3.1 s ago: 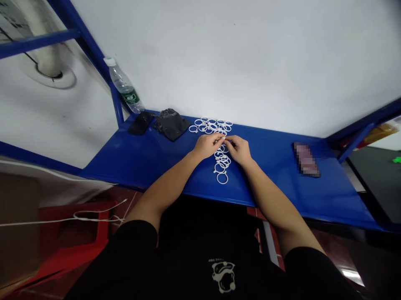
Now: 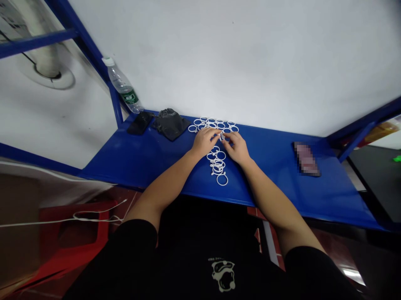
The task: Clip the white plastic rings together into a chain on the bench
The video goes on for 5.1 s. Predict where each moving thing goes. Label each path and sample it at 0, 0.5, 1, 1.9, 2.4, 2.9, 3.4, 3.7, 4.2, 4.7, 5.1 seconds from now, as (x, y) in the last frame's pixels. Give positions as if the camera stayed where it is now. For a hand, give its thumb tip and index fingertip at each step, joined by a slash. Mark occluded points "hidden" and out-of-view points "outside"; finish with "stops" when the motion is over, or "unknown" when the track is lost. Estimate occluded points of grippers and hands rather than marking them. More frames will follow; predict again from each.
white plastic ring: hidden hidden hidden hidden hidden hidden (226, 137) (226, 140) (229, 145) (223, 144) (223, 145)
left hand: (218, 135)/(221, 133) (221, 138)/(225, 135) (221, 138)/(224, 135) (215, 145)/(221, 142) (216, 143)/(220, 142) (220, 139)/(223, 140) (219, 139)/(222, 139) (224, 146)/(224, 148) (222, 145)/(223, 145) (220, 142)/(222, 145) (221, 142)/(220, 147)
right hand: (222, 140)/(220, 135) (226, 138)/(222, 137) (224, 139)/(223, 140) (225, 143)/(222, 141) (223, 144)/(221, 142) (224, 140)/(222, 141) (228, 140)/(225, 136) (226, 143)/(223, 137) (228, 144)/(227, 142) (223, 142)/(220, 141) (224, 141)/(221, 142)

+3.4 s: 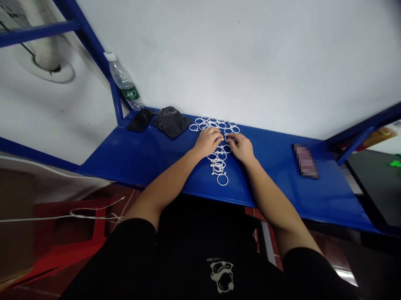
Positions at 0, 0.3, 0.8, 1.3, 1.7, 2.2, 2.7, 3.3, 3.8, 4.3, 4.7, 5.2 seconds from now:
white plastic ring: (227, 137) (227, 140) (230, 145) (224, 144) (224, 145) hidden hidden hidden hidden hidden hidden hidden
white plastic ring: (194, 127) (194, 127) (194, 127) (194, 127) (194, 127) (194, 128) (211, 135) (221, 143) (212, 142) (212, 142) hidden hidden
white plastic ring: hidden hidden hidden hidden hidden hidden hidden (204, 127) (204, 127) (205, 129) (217, 134) (224, 140)
left hand: (221, 139)/(223, 139) (225, 146)/(225, 148) (223, 145)/(224, 145) (221, 142)/(223, 145) (222, 142)/(221, 147) (199, 131)/(199, 127) (212, 135)/(215, 133) (221, 140)/(224, 141) (205, 132)/(208, 127) (206, 132)/(208, 133) (217, 135)/(221, 133) (223, 138)/(225, 137)
right hand: (229, 140)/(227, 136) (227, 143)/(224, 137) (229, 144)/(228, 142) (224, 142)/(221, 141) (226, 141)/(222, 142) (228, 140)/(225, 139) (224, 141)/(222, 138) (225, 142)/(223, 143) (225, 141)/(223, 142) (223, 143)/(221, 144) (226, 140)/(224, 135) (224, 140)/(223, 136)

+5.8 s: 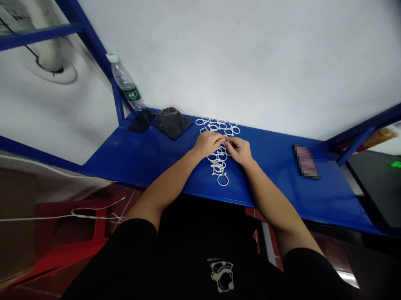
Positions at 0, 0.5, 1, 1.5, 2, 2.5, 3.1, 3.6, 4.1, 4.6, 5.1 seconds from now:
white plastic ring: (223, 142) (231, 153) (231, 153) (231, 153) hidden hidden hidden hidden hidden hidden hidden
white plastic ring: (236, 130) (236, 129) (233, 136) (228, 137) (225, 142) (224, 143) hidden hidden hidden hidden hidden
white plastic ring: (229, 132) (229, 132) (228, 135) hidden hidden hidden (230, 144) (228, 143) (225, 143) (225, 143) hidden
left hand: (223, 138)/(224, 139) (226, 146)/(226, 141) (229, 152)/(230, 149) (223, 141)/(227, 133) (223, 140)/(226, 137) (223, 139)/(224, 142) (223, 144)/(224, 144) (223, 143)/(224, 141) (223, 141)/(223, 144) (223, 141)/(223, 144) (211, 135)/(210, 123)
right hand: (224, 141)/(222, 139) (229, 139)/(228, 132) (231, 141)/(228, 138) (228, 138)/(226, 135) (225, 140)/(222, 140) (224, 139)/(223, 141) (231, 141)/(228, 138) (228, 139)/(224, 139) stops

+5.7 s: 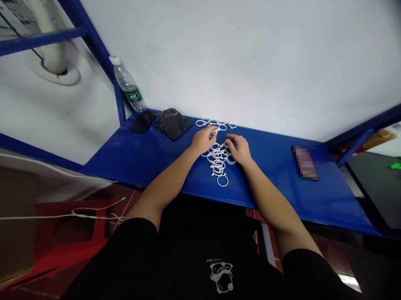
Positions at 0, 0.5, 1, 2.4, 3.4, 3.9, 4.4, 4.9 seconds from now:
white plastic ring: (214, 133) (222, 141) (222, 142) hidden hidden hidden hidden hidden
white plastic ring: (233, 126) (233, 126) (233, 126) (234, 126) (226, 141) hidden hidden hidden
left hand: (213, 136)/(218, 128) (223, 142)/(227, 137) (223, 140)/(227, 139) (225, 149)/(226, 150) (224, 140)/(224, 143) (221, 140)/(222, 135) (212, 138)/(218, 131) (213, 139)/(218, 131)
right hand: (226, 140)/(224, 136) (228, 139)/(226, 141) (226, 139)/(226, 142) (237, 131)/(231, 125) (226, 138)/(225, 139) (231, 136)/(228, 136) (231, 140)/(229, 140) (230, 139)/(228, 139)

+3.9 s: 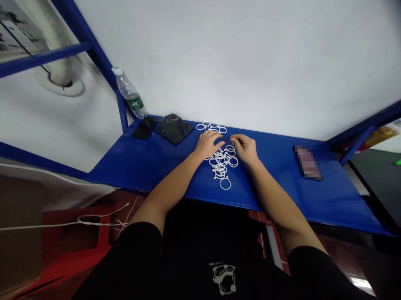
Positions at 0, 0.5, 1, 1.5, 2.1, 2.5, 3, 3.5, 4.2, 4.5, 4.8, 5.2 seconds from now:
white plastic ring: (214, 132) (215, 136) (217, 138) (223, 139) (225, 143) (227, 142) hidden hidden hidden hidden hidden hidden
white plastic ring: hidden hidden hidden hidden hidden hidden (215, 142) (222, 145) (225, 145) (224, 142) (226, 146) hidden
left hand: (222, 142)/(223, 138) (213, 140)/(218, 134) (214, 142)/(219, 134) (226, 143)/(225, 136) (225, 140)/(226, 141) (219, 134)/(220, 136) (210, 141)/(211, 140) (223, 143)/(224, 144) (224, 143)/(226, 145) (220, 141)/(222, 141) (219, 146)/(221, 147) (223, 147)/(223, 149)
right hand: (231, 138)/(229, 138) (232, 142)/(230, 142) (231, 141)/(229, 141) (229, 140)/(224, 136) (228, 141)/(225, 142) (230, 140)/(228, 141) (232, 143)/(227, 143) (226, 144)/(223, 139) (227, 143)/(221, 141) (230, 140)/(229, 135) (228, 133)/(224, 128) (223, 134)/(220, 128)

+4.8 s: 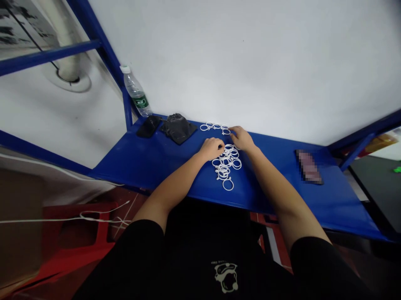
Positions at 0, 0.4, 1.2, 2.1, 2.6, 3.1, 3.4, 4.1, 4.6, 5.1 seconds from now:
white plastic ring: (226, 132) (225, 132) (234, 140) (230, 142) (230, 144) (230, 143) (229, 143) (229, 147) hidden hidden
left hand: (221, 147)/(224, 148) (225, 148)/(225, 151) (226, 148)/(225, 149) (226, 143)/(227, 142) (227, 143)/(228, 143) (227, 142)/(227, 142) (227, 141)/(229, 140) (227, 143)/(228, 145) (222, 139)/(221, 134) (219, 134)/(218, 132)
right hand: (231, 134)/(227, 130) (225, 136)/(222, 129) (236, 145)/(233, 135) (228, 146)/(227, 139) (230, 143)/(229, 144) (230, 143)/(229, 143) (233, 144)/(232, 144) (230, 144)/(228, 147) (236, 144)/(236, 146) (234, 145)/(233, 146)

